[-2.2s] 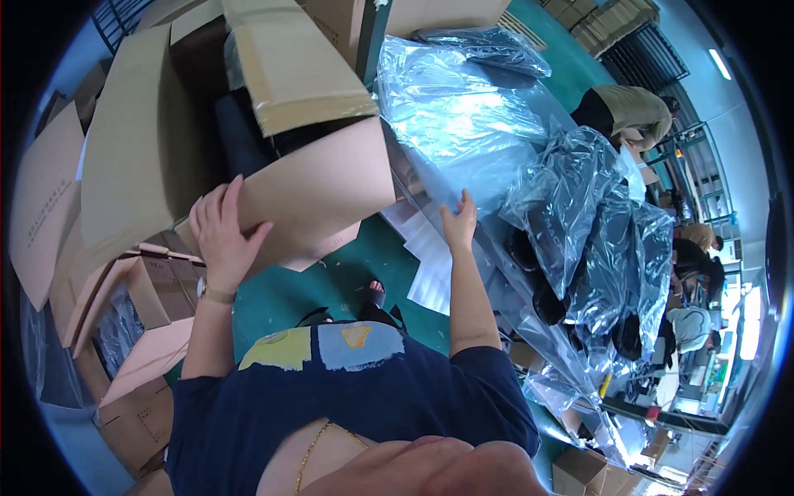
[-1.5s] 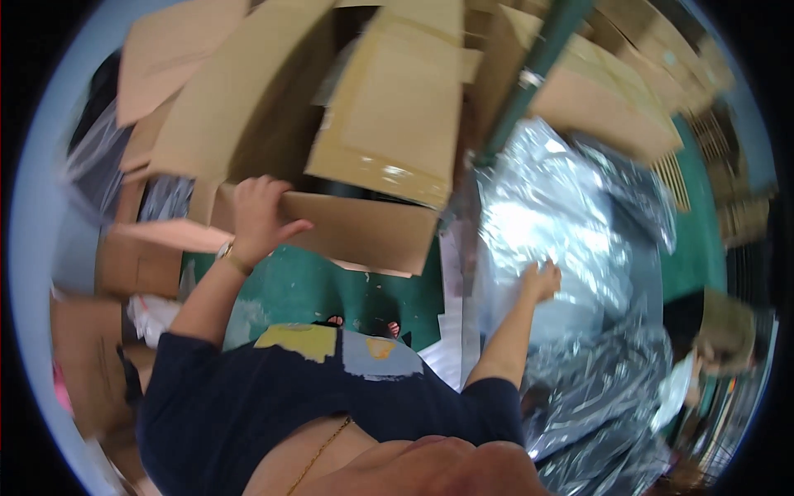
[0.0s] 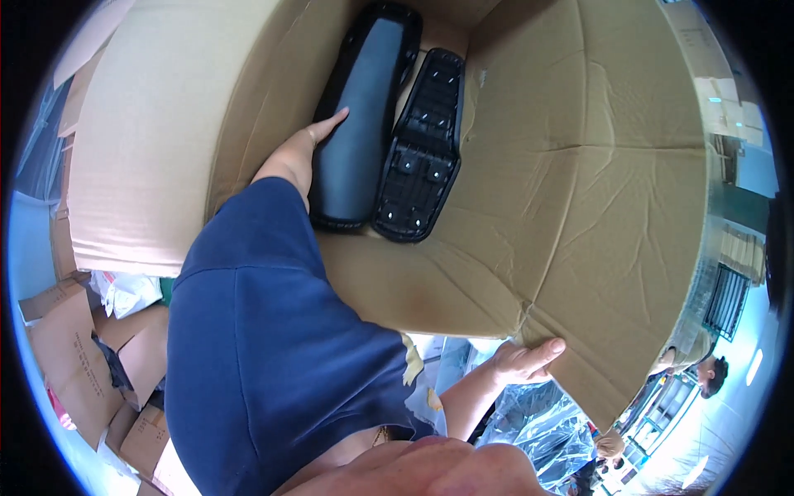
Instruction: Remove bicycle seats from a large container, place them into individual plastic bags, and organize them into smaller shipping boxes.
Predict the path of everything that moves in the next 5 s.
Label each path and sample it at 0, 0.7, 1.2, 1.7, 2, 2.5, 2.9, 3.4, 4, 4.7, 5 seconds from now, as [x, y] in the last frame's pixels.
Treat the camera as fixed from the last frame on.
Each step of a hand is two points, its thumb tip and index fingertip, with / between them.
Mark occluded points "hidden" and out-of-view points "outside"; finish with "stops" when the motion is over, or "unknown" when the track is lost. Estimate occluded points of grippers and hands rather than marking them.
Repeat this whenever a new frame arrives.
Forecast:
large cardboard box: [428, 167] [409, 191] [390, 221] [377, 263] stops
black bicycle seat with white logo: [362, 118] [360, 128] [379, 102] [204, 43] [273, 363] [490, 398] [485, 382] [487, 366] [492, 369] [482, 376] [478, 363]
left hand: [345, 111]/[345, 135] [345, 97]/[334, 118] [412, 45]/[372, 57] unknown
right hand: [555, 342]/[587, 340] [562, 337]/[588, 326] [524, 293]/[543, 277] [462, 375]/[493, 366] [431, 448]/[474, 407] [457, 437]/[454, 409] [460, 391]/[452, 368] [494, 342]/[487, 352] [493, 332]/[485, 344] [524, 341]/[515, 350] [483, 372]/[480, 370]

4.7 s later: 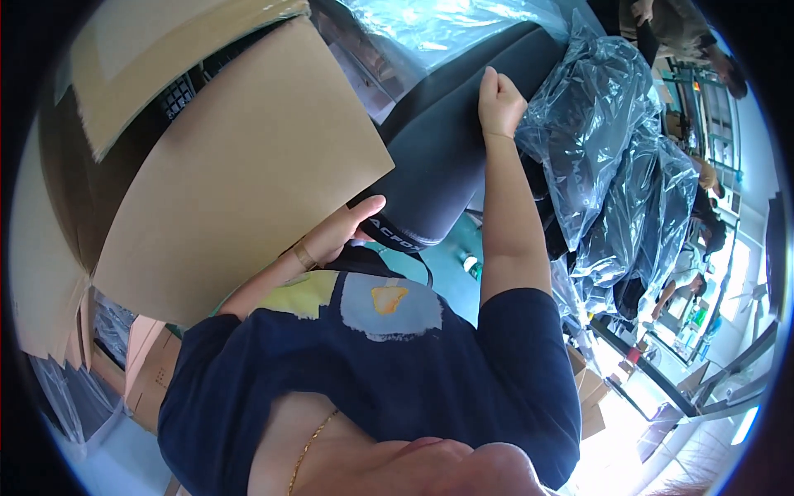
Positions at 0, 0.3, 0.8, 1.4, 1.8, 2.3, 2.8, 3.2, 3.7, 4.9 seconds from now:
black bicycle seat with white logo: [453, 136] [450, 132] [442, 135] [518, 182] [529, 205] [519, 213] [493, 208] [579, 329] [502, 295] [453, 189]
left hand: [379, 198]/[380, 194] [365, 184]/[373, 186] [347, 215]/[347, 185] [398, 290]/[388, 219] [477, 269]/[449, 160] [467, 279]/[445, 168] [431, 196]/[431, 172] [491, 306]/[493, 248] [464, 342]/[490, 333] outside
right hand: [485, 75]/[489, 94] [489, 149]/[488, 152] [474, 153]/[475, 141] [479, 278]/[539, 215] [492, 262]/[551, 216] [492, 273]/[531, 198] [504, 268]/[541, 203] [597, 331]/[592, 300] [525, 316]/[519, 294] [502, 214]/[482, 197]

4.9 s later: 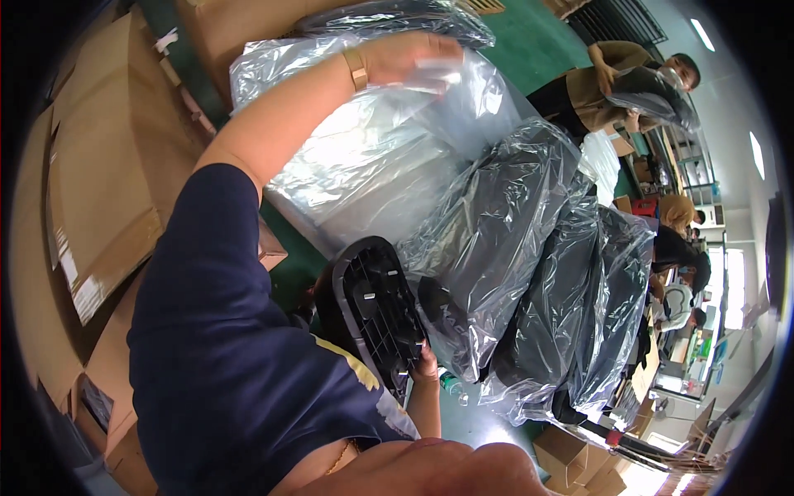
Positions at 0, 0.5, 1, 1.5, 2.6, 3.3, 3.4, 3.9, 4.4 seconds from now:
black bicycle seat with white logo: [375, 322] [383, 333] [392, 349] [377, 345] [342, 382] [353, 411] [355, 411] [360, 450] [378, 444]
clear plastic bag: [397, 130] [345, 151] [363, 156] [370, 185] [342, 313] [318, 365] [324, 373] [301, 395] [369, 415]
left hand: [449, 72]/[456, 68] [334, 91]/[340, 85] [354, 202]/[350, 197] [389, 135]/[380, 138] [303, 293]/[305, 309] [389, 426]/[385, 416] [385, 432]/[382, 423] [355, 420]/[353, 421] [352, 407]/[350, 407]
right hand: [422, 343]/[408, 326] [428, 350]/[411, 336] [436, 378]/[419, 363] [432, 361]/[411, 349] [395, 393]/[381, 386] [393, 400]/[403, 397] [395, 399]/[404, 396] [397, 482]/[385, 471] [404, 456]/[398, 435]

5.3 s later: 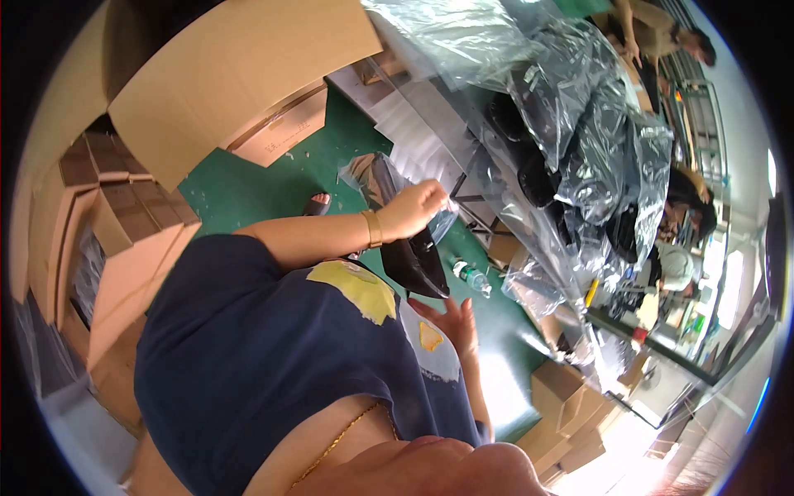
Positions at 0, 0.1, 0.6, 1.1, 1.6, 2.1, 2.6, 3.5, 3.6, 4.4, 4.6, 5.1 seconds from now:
black bicycle seat with white logo: [407, 236] [402, 240] [409, 252] [407, 212] [414, 204] [413, 226] [400, 234] [401, 237] [400, 237] [399, 211] [403, 203] [413, 196]
clear plastic bag: [397, 198] [387, 200] [371, 200] [385, 189] [401, 188] [413, 209] [397, 215] [390, 200] [389, 201] [388, 191] [394, 189] [403, 181]
left hand: [446, 199]/[441, 205] [450, 219]/[444, 223] [407, 167]/[408, 177] [470, 246]/[466, 238] [369, 209]/[368, 200] [393, 158]/[399, 149] [374, 144]/[368, 140] [354, 131]/[351, 130] [354, 128]/[352, 128] [442, 265]/[451, 263] [428, 255]/[454, 246] [402, 236]/[426, 201]
right hand: [469, 294]/[435, 281] [462, 292]/[422, 283] [446, 304]/[458, 261] [462, 267]/[466, 245] [445, 266]/[449, 242] [454, 306]/[467, 269] [455, 320]/[469, 276] [453, 325]/[474, 280] [453, 324]/[473, 279] [445, 274]/[468, 254] [444, 267]/[446, 248] [469, 246]/[452, 228]

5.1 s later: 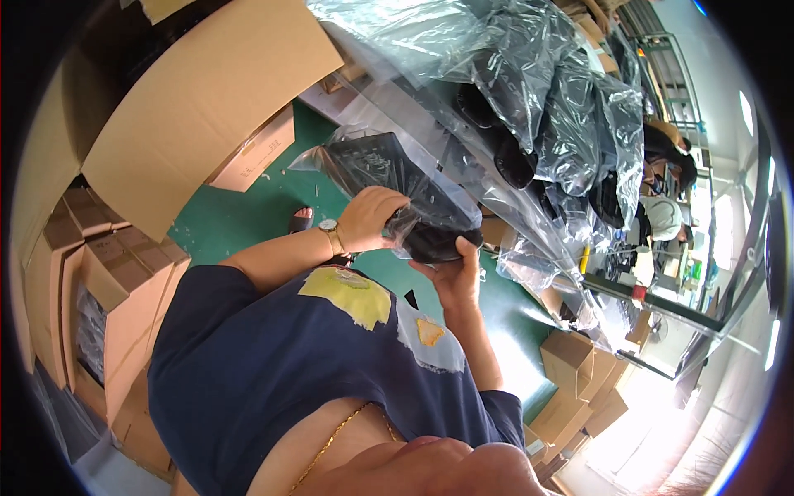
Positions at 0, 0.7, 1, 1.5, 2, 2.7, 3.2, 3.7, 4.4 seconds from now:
large cardboard box: [155, 99] [155, 99] [155, 99] [155, 99] [155, 99] [155, 99] [155, 99] [139, 86] [172, 46]
black bicycle seat with white logo: [397, 198] [406, 97] [437, 78] [532, 149] [613, 156] [619, 141] [620, 131] stops
clear plastic bag: [385, 186] [414, 125] [443, 94] [532, 158] [612, 161] [619, 144] [620, 131] stops
left hand: [393, 241]/[410, 203] [439, 33]/[439, 18] unknown
right hand: [459, 240]/[440, 224] [499, 261]/[501, 245] [502, 271]/[489, 243] [538, 328]/[540, 291] [632, 226]/[632, 209] [640, 225]/[634, 207] [566, 203]/[562, 198] [353, 77]/[347, 70] outside

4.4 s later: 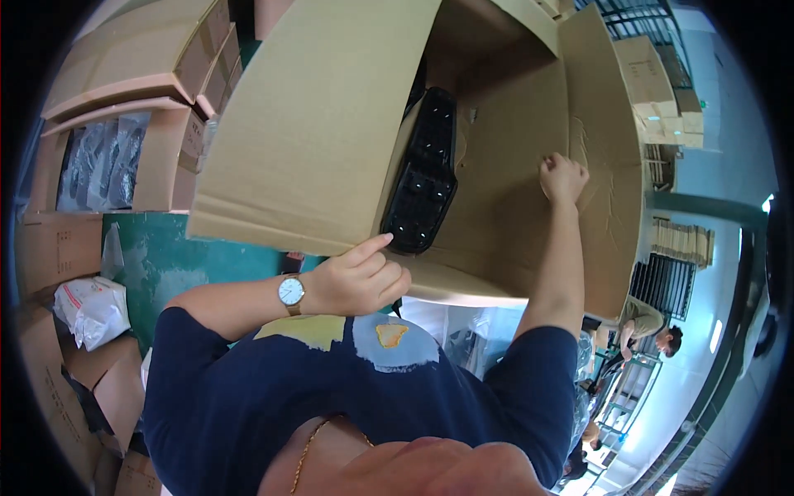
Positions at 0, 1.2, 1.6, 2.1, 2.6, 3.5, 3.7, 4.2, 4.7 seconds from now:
large cardboard box: [447, 161] [426, 144] [442, 157] [443, 169] stops
black bicycle seat: [422, 171] [402, 152] [579, 86] [684, 286] outside [526, 431] [542, 422] [516, 436] [508, 404]
left hand: [398, 289]/[395, 274] [392, 289]/[386, 273] [397, 297]/[401, 263] [462, 371]/[521, 297] [532, 448]/[558, 420] [543, 357]/[534, 364] [539, 368]/[542, 374] [529, 378]/[536, 397] [473, 421]/[477, 427]
right hand: [546, 163]/[549, 161] [427, 142]/[416, 128] [627, 128]/[628, 109] unknown

